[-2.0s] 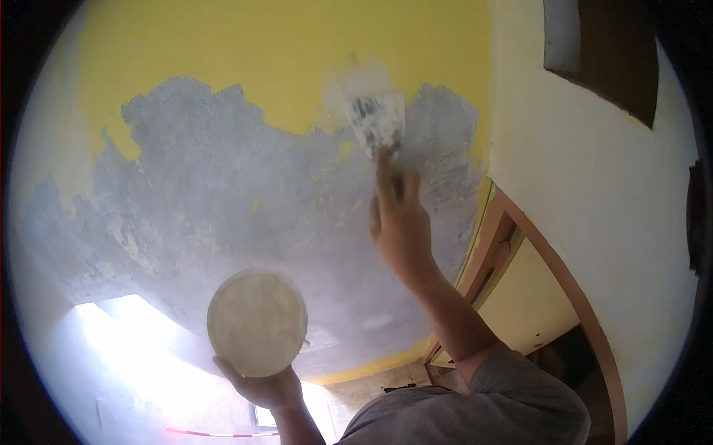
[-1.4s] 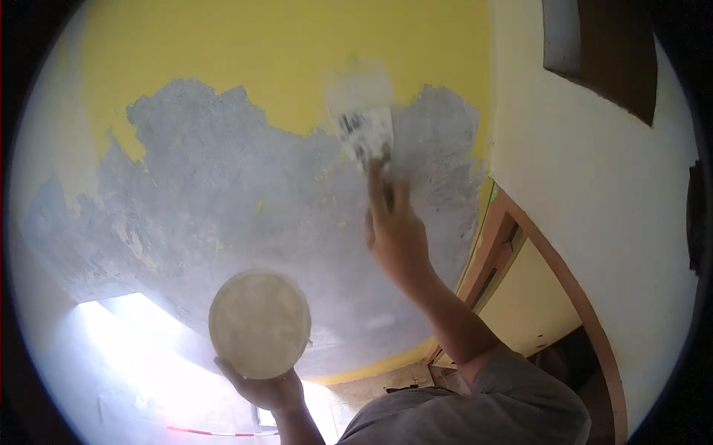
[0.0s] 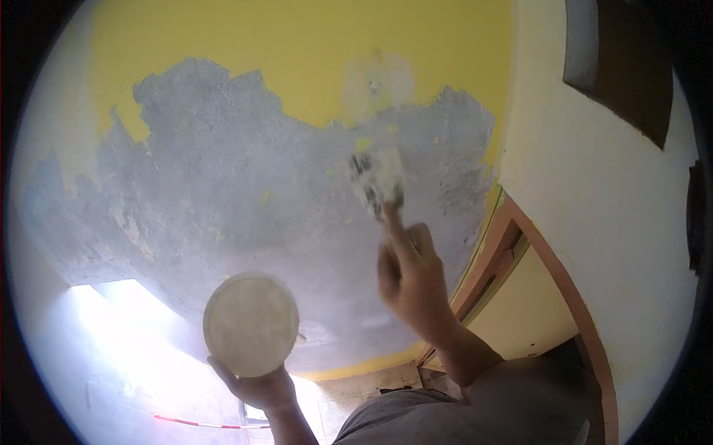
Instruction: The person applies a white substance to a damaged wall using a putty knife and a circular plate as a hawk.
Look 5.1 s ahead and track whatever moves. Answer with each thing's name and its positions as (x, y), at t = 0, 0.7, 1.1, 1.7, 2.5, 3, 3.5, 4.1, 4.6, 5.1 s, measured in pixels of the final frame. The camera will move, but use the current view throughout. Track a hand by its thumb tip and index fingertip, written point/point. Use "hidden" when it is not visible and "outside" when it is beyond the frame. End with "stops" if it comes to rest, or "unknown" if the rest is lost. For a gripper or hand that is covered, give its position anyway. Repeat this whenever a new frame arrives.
metal putty knife: (382, 194) (395, 193) (373, 116) (388, 132) (372, 109) (382, 124) (398, 133) (366, 146) (365, 99) (351, 118)
round beige plate: (251, 325) (251, 323) (257, 320) (253, 324) (255, 330) (262, 327) (267, 330) (267, 334) (275, 330) (270, 337)
left hand: (224, 353)/(221, 335) (218, 358)/(222, 333) (234, 349)/(230, 329) (241, 348)/(227, 335) (245, 351)/(230, 346) (268, 343)/(236, 341) (249, 355)/(238, 341) (265, 355)/(245, 352) (280, 349)/(254, 349) (283, 353)/(248, 355)
right hand: (389, 248)/(396, 199) (390, 243)/(404, 193) (371, 178)/(386, 130) (379, 202)/(397, 150) (367, 177)/(383, 122) (375, 205)/(394, 140) (393, 221)/(411, 155) (373, 200)/(379, 158) (358, 165)/(376, 113) (354, 192)/(370, 133)

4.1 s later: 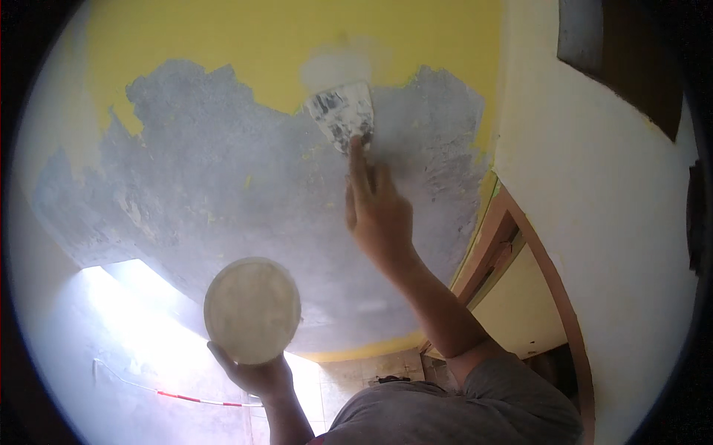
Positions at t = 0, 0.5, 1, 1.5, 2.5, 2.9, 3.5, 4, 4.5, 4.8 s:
metal putty knife: (349, 129) (339, 82) (322, 102) (360, 94) (332, 96) (347, 131) (348, 123) (307, 302) (299, 309) (323, 270)
round beige plate: (252, 310) (259, 307) (254, 314) (246, 314) (243, 307) (238, 307) (244, 298) (244, 325) (266, 318) (283, 309)
left hand: (247, 331)/(231, 327) (260, 326)/(238, 325) (265, 330)/(233, 330) (233, 341)/(220, 325) (244, 328)/(217, 321) (221, 337)/(215, 323) (249, 315)/(221, 317) (209, 355)/(221, 322) (234, 350)/(249, 316) (243, 338)/(266, 304)
right hand: (357, 184)/(360, 142) (335, 148)/(349, 96) (328, 175)/(339, 116) (358, 167)/(370, 114) (346, 163)/(349, 111) (356, 190)/(357, 141) (359, 179)/(357, 137) (347, 318)/(317, 295) (333, 321)/(309, 301) (354, 297)/(340, 260)

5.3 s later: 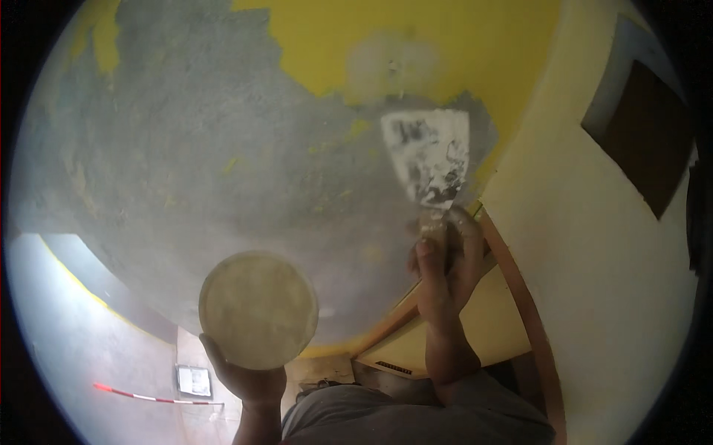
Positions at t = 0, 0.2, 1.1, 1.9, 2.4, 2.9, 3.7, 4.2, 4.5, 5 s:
metal putty knife: (432, 180) (416, 155) (390, 104) (359, 165) (368, 121) (343, 119) (358, 182) (355, 192) (371, 117) (317, 329)
round beige plate: (258, 310) (243, 317) (247, 313) (228, 323) (233, 324) (229, 321) (229, 316) (231, 316) (234, 314) (210, 337)
left hand: (234, 345)/(226, 309) (196, 342)/(211, 314) (206, 337)/(211, 311) (186, 350)/(198, 318) (188, 350)/(199, 319) (185, 351)/(195, 318) (185, 346)/(196, 312) (188, 349)/(196, 314) (181, 348)/(198, 311) (167, 374)/(181, 332)
right hand: (419, 244)/(435, 207) (427, 212)/(444, 183) (377, 187)/(387, 127) (344, 221)/(365, 178) (345, 188)/(368, 146) (334, 192)/(352, 148) (342, 230)/(361, 197) (341, 238)/(365, 202) (348, 201)/(368, 156) (368, 343)/(342, 314)

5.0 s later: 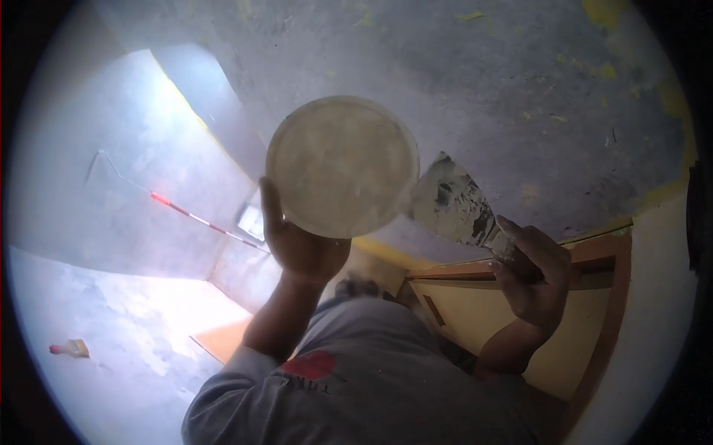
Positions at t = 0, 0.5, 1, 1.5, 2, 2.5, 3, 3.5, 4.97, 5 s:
metal putty knife: (468, 219) (446, 164) (433, 187) (427, 191) (496, 155) (641, 97) (607, 123) (635, 65) (605, 92) (601, 98)
round beige plate: (342, 167) (323, 170) (322, 173) (330, 173) (351, 158) (345, 164) (338, 167) (356, 162) (350, 158) (348, 159)
left hand: (260, 184)/(310, 146) (254, 191)/(297, 151) (265, 188)/(302, 152) (279, 179)/(316, 149) (299, 170)/(311, 148) (300, 178)/(297, 154) (292, 179)/(300, 155) (352, 177)/(315, 151) (295, 163)/(314, 143) (290, 164)/(313, 143)
right hand: (501, 265)/(507, 218) (485, 196)/(468, 149) (469, 214)/(451, 175) (454, 228)/(449, 188) (515, 212)/(505, 187) (622, 143)/(650, 129) (593, 178)/(625, 145) (598, 111)/(633, 86) (565, 140)/(610, 112) (560, 149)/(607, 122)

